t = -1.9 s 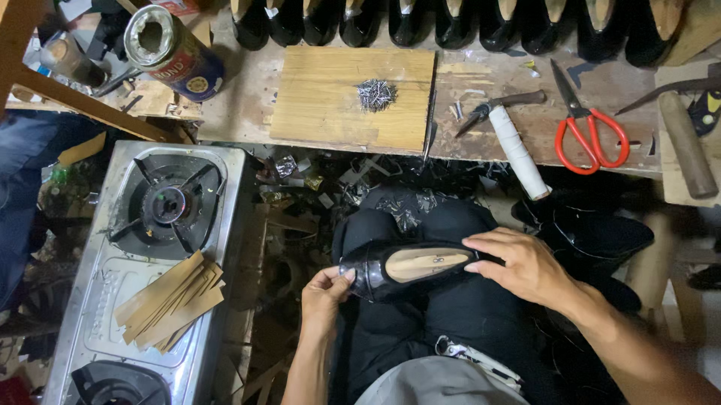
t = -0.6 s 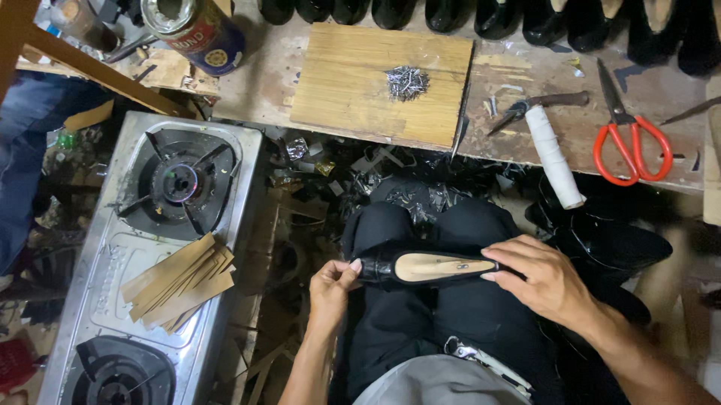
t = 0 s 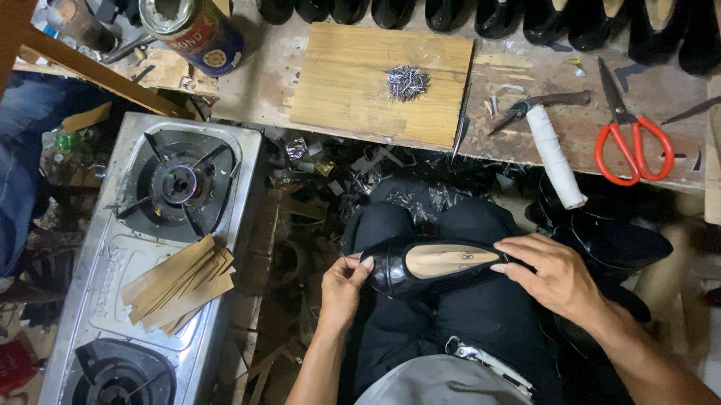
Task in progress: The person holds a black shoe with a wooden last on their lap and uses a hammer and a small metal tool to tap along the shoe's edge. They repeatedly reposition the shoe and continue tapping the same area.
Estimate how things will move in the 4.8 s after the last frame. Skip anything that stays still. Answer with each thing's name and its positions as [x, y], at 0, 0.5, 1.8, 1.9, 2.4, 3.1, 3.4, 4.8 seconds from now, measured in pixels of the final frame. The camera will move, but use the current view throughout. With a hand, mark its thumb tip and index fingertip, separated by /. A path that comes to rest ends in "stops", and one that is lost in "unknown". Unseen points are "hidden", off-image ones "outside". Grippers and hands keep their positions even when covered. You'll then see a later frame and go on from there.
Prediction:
small clear plastic strip: hidden hidden [460, 24] [472, 43] [427, 241] [485, 254] [511, 245] [521, 257]
left hand: [372, 257]/[369, 264] [372, 255]/[370, 264] [380, 254]/[375, 261] [379, 254]/[375, 260] [431, 254]/[427, 244] [381, 267]/[360, 248] [375, 269]/[369, 264] [409, 281]/[413, 284]
right hand: [502, 275]/[500, 254] [472, 158]/[477, 134] [460, 17]/outside [461, 40]/[460, 7] [436, 235]/[430, 231] [500, 249]/[499, 241] [538, 250]/[543, 246] [537, 259]/[546, 256]

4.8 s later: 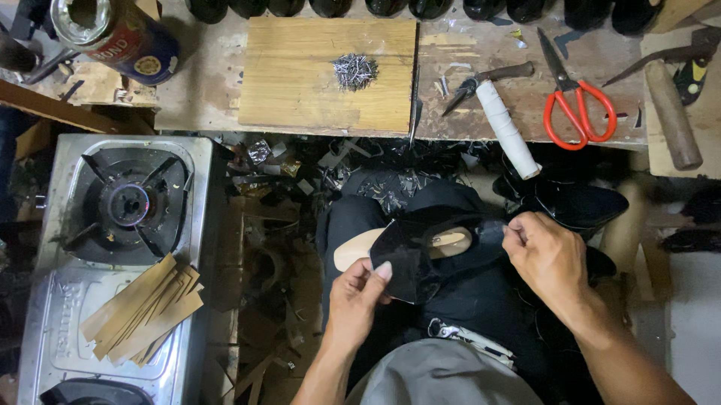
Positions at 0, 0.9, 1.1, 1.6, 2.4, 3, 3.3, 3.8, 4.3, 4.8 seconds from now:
left hand: [387, 270]/[392, 272] [382, 266]/[384, 271] [380, 267]/[382, 271] [356, 268]/[361, 273] [345, 264]/[347, 269] [347, 266]/[348, 272] [348, 266]/[349, 272] [343, 265]/[340, 276] [341, 259]/[340, 267] [340, 248]/[335, 265]
right hand: [506, 230]/[514, 227] [498, 228]/[503, 226] [497, 227]/[501, 224] [483, 234]/[486, 231] [471, 256]/[468, 235] [466, 248]/[473, 241] [467, 248]/[477, 251] [458, 258]/[473, 246] [473, 249]/[472, 229] [471, 241]/[471, 223]

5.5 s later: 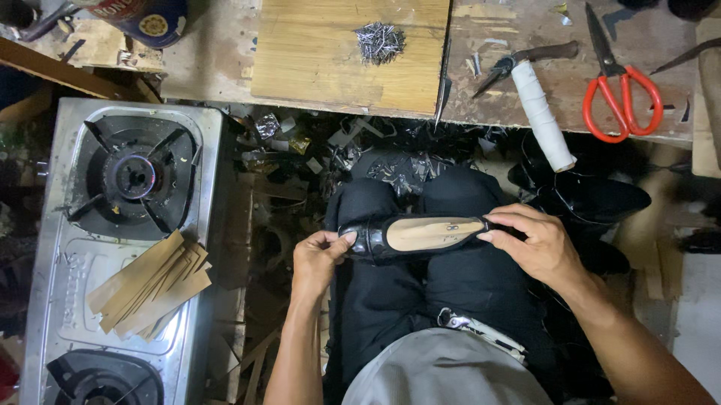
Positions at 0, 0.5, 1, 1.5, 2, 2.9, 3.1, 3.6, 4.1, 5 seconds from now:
black shoe on wooden last: [417, 237] [418, 238] [423, 245] [426, 253] [432, 250] [428, 231] [428, 236] [420, 249] [424, 254] [418, 245]
left hand: [352, 236]/[348, 245] [352, 242]/[347, 251] [353, 254]/[350, 255] [354, 260]/[348, 263] [351, 250]/[348, 261] [349, 243]/[346, 254] [349, 249]/[347, 259] [338, 258]/[335, 264] [343, 262]/[338, 268] [339, 246]/[336, 253]
right hand: [487, 237]/[489, 219] [490, 239]/[492, 219] [501, 260]/[499, 240] [497, 276]/[502, 249] [506, 246]/[503, 220] [497, 215]/[496, 199] [499, 223]/[495, 201] [497, 258]/[491, 218] [490, 264]/[493, 233] [495, 270]/[482, 240]

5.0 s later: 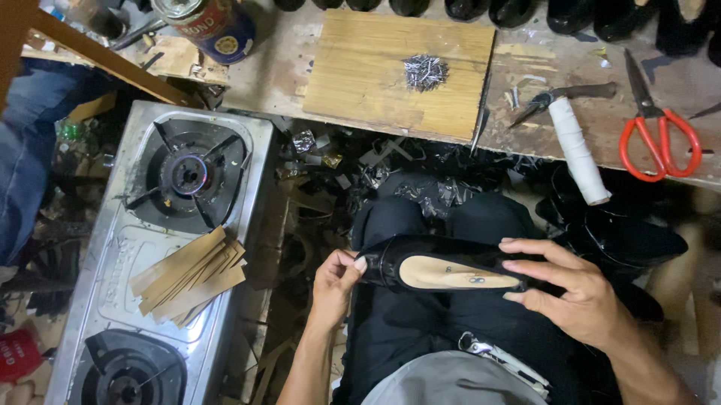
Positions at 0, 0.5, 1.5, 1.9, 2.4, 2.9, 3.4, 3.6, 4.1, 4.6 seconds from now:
black shoe on wooden last: [442, 266] [445, 267] [442, 271] [450, 253] [454, 236] [440, 288] [440, 294] [438, 291] [431, 287] [443, 280]
pincers with white-wrapped handles: [502, 360] [502, 360] [502, 360] [502, 360] [502, 360] [502, 360] [502, 360] [502, 360] [502, 360] [472, 348]
left hand: [363, 259]/[359, 266] [366, 259]/[363, 265] [364, 263]/[360, 269] [373, 257]/[371, 266] [389, 270]/[391, 281] [435, 263]/[436, 237] [436, 266]/[439, 249] [430, 255]/[433, 243] [420, 253]/[425, 244] [440, 255]/[443, 242]
right hand: [519, 298]/[508, 266] [519, 304]/[509, 266] [512, 301]/[502, 273] [514, 254]/[524, 234] [427, 283]/[420, 262] [444, 271]/[437, 249] [440, 275]/[433, 252] [439, 267]/[441, 231] outside [478, 357]/[484, 328]

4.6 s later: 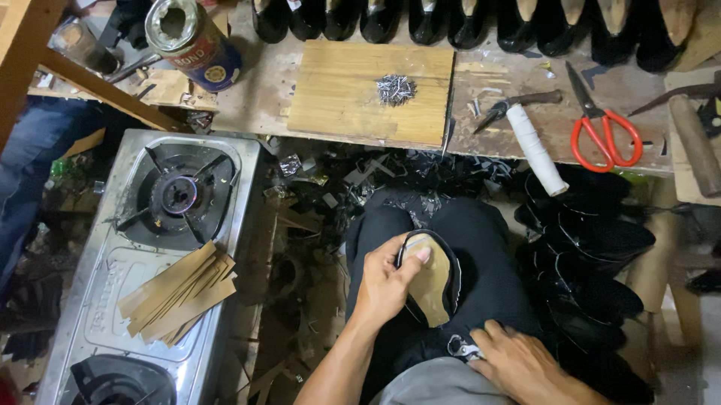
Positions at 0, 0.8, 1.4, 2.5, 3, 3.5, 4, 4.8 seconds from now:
black shoe on wooden last: [429, 278] [441, 279] [457, 284] [479, 300] [484, 304] [484, 300] [457, 267] [454, 283]
pincers with white-wrapped handles: [465, 350] [555, 278] [538, 284] [544, 320] [553, 319] [548, 308] [491, 276] [487, 272]
left hand: [424, 254]/[426, 243] [439, 259]/[439, 243] [456, 282]/[452, 258] [490, 307]/[485, 279] [498, 317]/[497, 288] [498, 315]/[500, 286] [460, 269]/[458, 239] [448, 257]/[460, 231]
right hand: [472, 359]/[476, 329] [532, 309]/[539, 281] [538, 296]/[520, 283] [546, 333]/[547, 351] [551, 323]/[556, 333] [542, 317]/[572, 334] [489, 285]/[500, 288] [480, 281]/[494, 284]

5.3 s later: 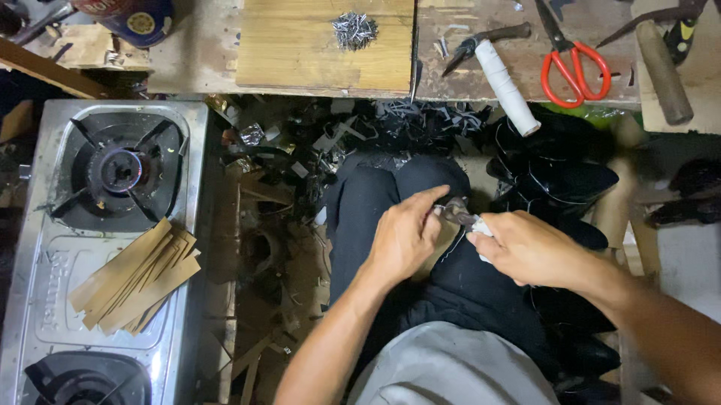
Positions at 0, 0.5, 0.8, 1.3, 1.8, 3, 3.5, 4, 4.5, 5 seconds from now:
black shoe on wooden last: [439, 242] [421, 240] [421, 243] [415, 241] [416, 239] [409, 202] [395, 212] [396, 226] [421, 283] [427, 286]
pincers with white-wrapped handles: [475, 226] [446, 224] [459, 230] [430, 213] [435, 227] [480, 324] stops
left hand: [433, 213]/[445, 185] [418, 201]/[427, 189] [415, 206]/[419, 189] [407, 219]/[413, 182] [408, 215]/[412, 178] [322, 178]/[345, 161] [349, 209]/[360, 193] [355, 224]/[365, 211] [392, 275]/[398, 243] [393, 265]/[407, 251]
right hand: [470, 239]/[488, 251] [448, 233]/[461, 238] [454, 237]/[459, 246] [438, 224]/[451, 229] [432, 231]/[440, 231] [460, 237]/[457, 211] [438, 243]/[447, 207] [443, 254]/[452, 232] [456, 255]/[439, 245] [458, 264]/[451, 249]

